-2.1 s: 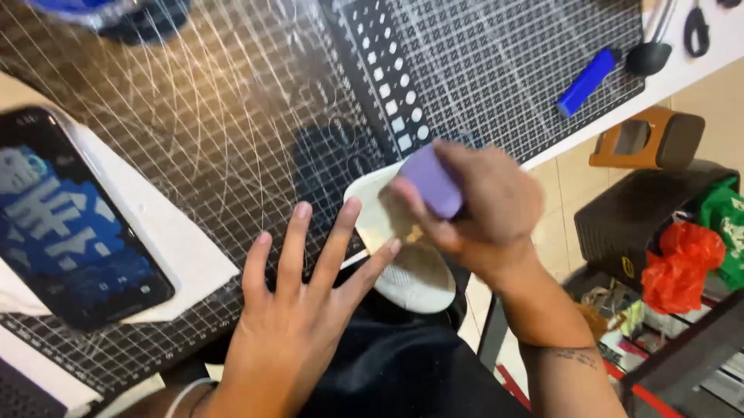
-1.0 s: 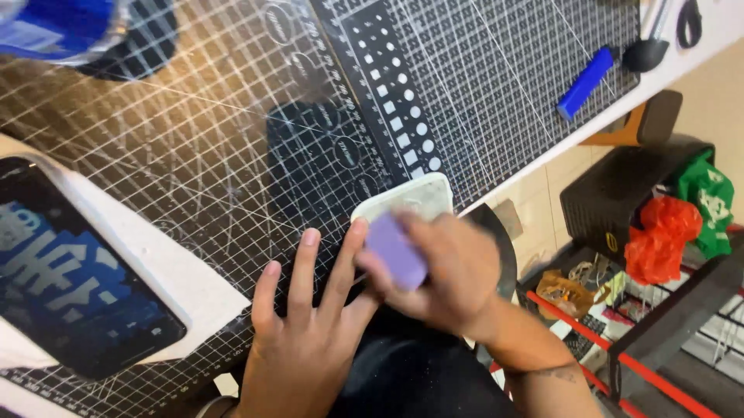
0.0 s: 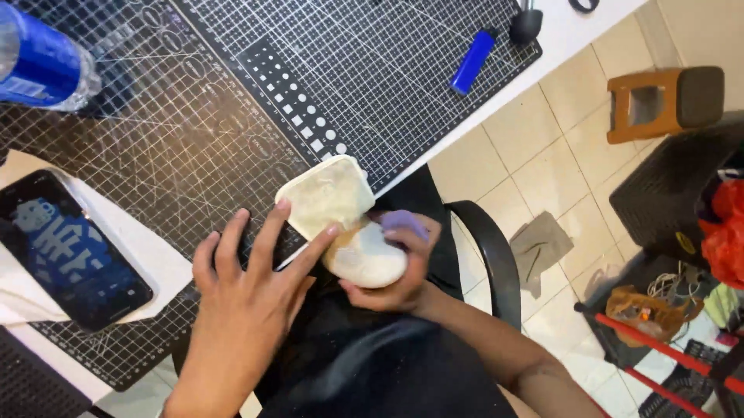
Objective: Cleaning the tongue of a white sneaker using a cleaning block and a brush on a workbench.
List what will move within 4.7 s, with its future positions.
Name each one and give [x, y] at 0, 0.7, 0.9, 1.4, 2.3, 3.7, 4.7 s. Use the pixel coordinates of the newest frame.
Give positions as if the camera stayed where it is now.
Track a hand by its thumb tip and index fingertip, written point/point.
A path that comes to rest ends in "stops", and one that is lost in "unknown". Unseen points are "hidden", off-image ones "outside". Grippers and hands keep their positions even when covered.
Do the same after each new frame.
white sneaker: [346, 225] [424, 164] [418, 165] [385, 123] [376, 118] [367, 161] [357, 121]
purple cleaning block: [403, 225] [518, 108] [508, 129] [362, 142] [349, 142] [377, 114] [335, 151]
left hand: [310, 278]/[331, 227] [363, 219]/[388, 167] [384, 224]/[384, 164] [346, 227]/[360, 187] [342, 212]/[358, 180] [347, 156]/[335, 130] [340, 188]/[331, 98]
right hand: [344, 277]/[388, 235] [495, 197]/[521, 101] [507, 149]/[508, 114] [351, 163]/[368, 118] [345, 162]/[342, 116] [370, 129]/[382, 95] [327, 164]/[330, 130]

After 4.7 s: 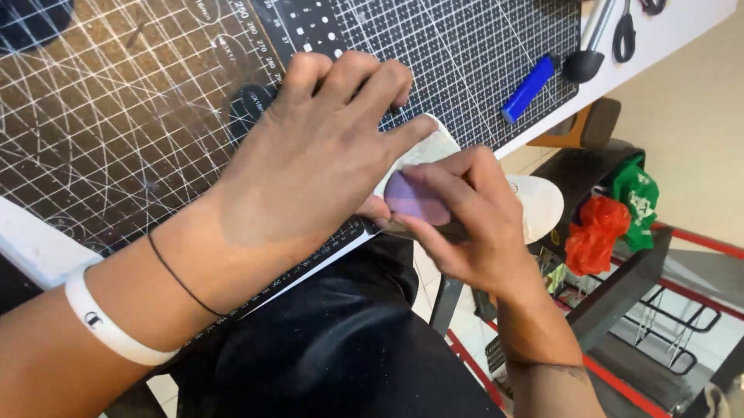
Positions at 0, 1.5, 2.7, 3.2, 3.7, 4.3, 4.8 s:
white sneaker: [432, 153] [402, 200] [429, 155] [406, 196] [430, 149] [435, 149] [431, 194]
purple cleaning block: [416, 199] [435, 163] [415, 206] [445, 159] [415, 202] [415, 192] [478, 174]
left hand: [382, 220]/[413, 119] [381, 208]/[413, 99] [397, 203]/[412, 108] [375, 218]/[423, 110] [381, 207]/[423, 109] [387, 213]/[422, 109] [379, 223]/[433, 111]
right hand: [403, 214]/[411, 167] [407, 164]/[443, 124] [391, 223]/[404, 175] [417, 157]/[453, 123] [392, 220]/[404, 170] [389, 206]/[412, 160] [459, 186]/[477, 146]

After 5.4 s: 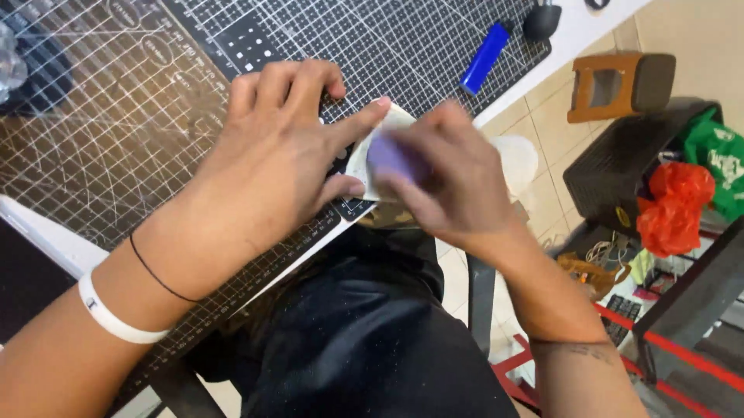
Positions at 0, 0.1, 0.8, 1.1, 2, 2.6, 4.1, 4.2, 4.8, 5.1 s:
white sneaker: [389, 203] [390, 186] [426, 189] [443, 186] [431, 182] [429, 174] [438, 257] [428, 266] [428, 301] [435, 277]
purple cleaning block: [396, 160] [411, 127] [516, 117] [365, 54] [363, 45] [363, 45] hidden hidden hidden hidden
orange and black brush: hidden hidden outside outside [496, 46] [483, 71] [517, 252] [503, 262] [468, 282] [522, 218]
left hand: [355, 189]/[381, 103] [358, 189]/[383, 100] [347, 178]/[368, 104] [408, 245]/[400, 193] [407, 253]/[423, 197] [414, 251]/[419, 197] [443, 272]/[426, 239] [412, 258]/[402, 239] [407, 276]/[407, 301] [420, 255]/[428, 264]
right hand: [382, 174]/[393, 129] [383, 136]/[415, 92] [480, 144]/[483, 95] [354, 90]/[359, 18] [426, 65]/[402, 62] [434, 73]/[426, 74] [493, 287]/[512, 236] [484, 306]/[495, 251] [462, 307]/[446, 305] [474, 253]/[505, 260]

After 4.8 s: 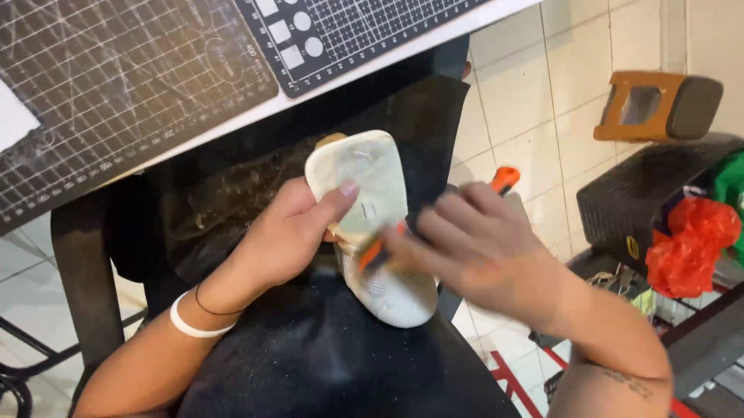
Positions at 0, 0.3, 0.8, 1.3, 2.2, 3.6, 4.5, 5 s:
white sneaker: [372, 226] [389, 205] [385, 175] [376, 168] [391, 163] [367, 153] [360, 149] [355, 149]
orange and black brush: [430, 223] [515, 169] [441, 185] [500, 123] [478, 164] [477, 141] outside outside
left hand: [351, 188]/[346, 221] [375, 169]/[385, 190] [382, 150]/[393, 168] [365, 127]/[355, 179] [360, 126]/[374, 137] [359, 132]/[347, 139] [352, 157]/[334, 138] [330, 141]/[336, 144]
right hand: [408, 233]/[387, 224] [446, 192]/[482, 209] [449, 193]/[407, 175] [462, 104]/[487, 144] [453, 175]/[484, 135] [480, 139]/[472, 122] outside outside

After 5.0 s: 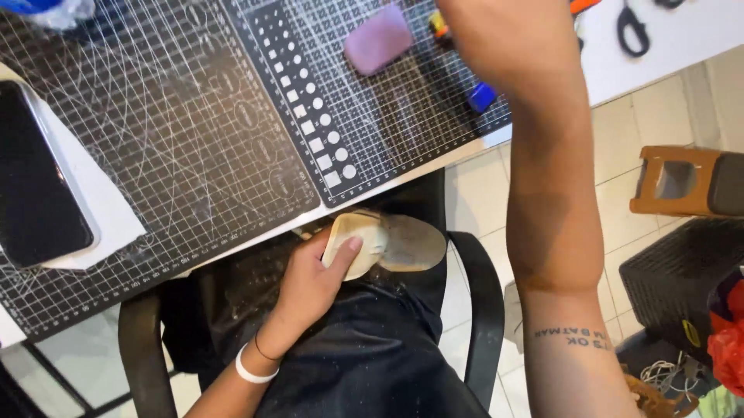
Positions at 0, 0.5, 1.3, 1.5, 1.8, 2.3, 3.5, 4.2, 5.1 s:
white sneaker: [378, 244] [372, 292] [400, 322] [412, 391] hidden [265, 54] outside outside outside
small white wipe: hidden hidden [445, 319] [554, 329] [513, 197] outside [339, 19] outside outside
left hand: [357, 239]/[362, 238] [348, 274]/[351, 298] [401, 306]/[384, 334] [404, 315]/[347, 364] [190, 274]/[118, 399] outside/[254, 69] outside/[291, 72] outside/[283, 65] outside/[263, 79]
right hand: [407, 37]/[401, 30] [430, 263]/[430, 259] [459, 341]/[442, 325] [529, 346]/[508, 313] unknown

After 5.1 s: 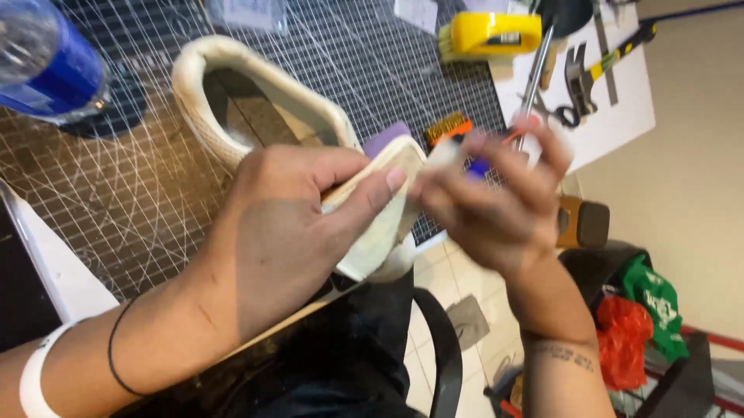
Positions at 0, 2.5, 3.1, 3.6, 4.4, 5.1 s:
white sneaker: [308, 139] [348, 148] [327, 155] [321, 149] [330, 146] [358, 157]
small white wipe: [442, 159] [438, 167] [446, 214] [429, 234] [427, 178] [451, 176]
left hand: [397, 174]/[350, 236] [395, 185]/[388, 228] [383, 184]/[354, 236] [386, 188]/[345, 243] [388, 184]/[341, 239] [394, 192]/[377, 249]
right hand: [403, 200]/[418, 195] [468, 276]/[423, 228] [397, 236]/[397, 226] [382, 261]/[387, 252] [407, 249]/[412, 236] [423, 228]/[425, 223]

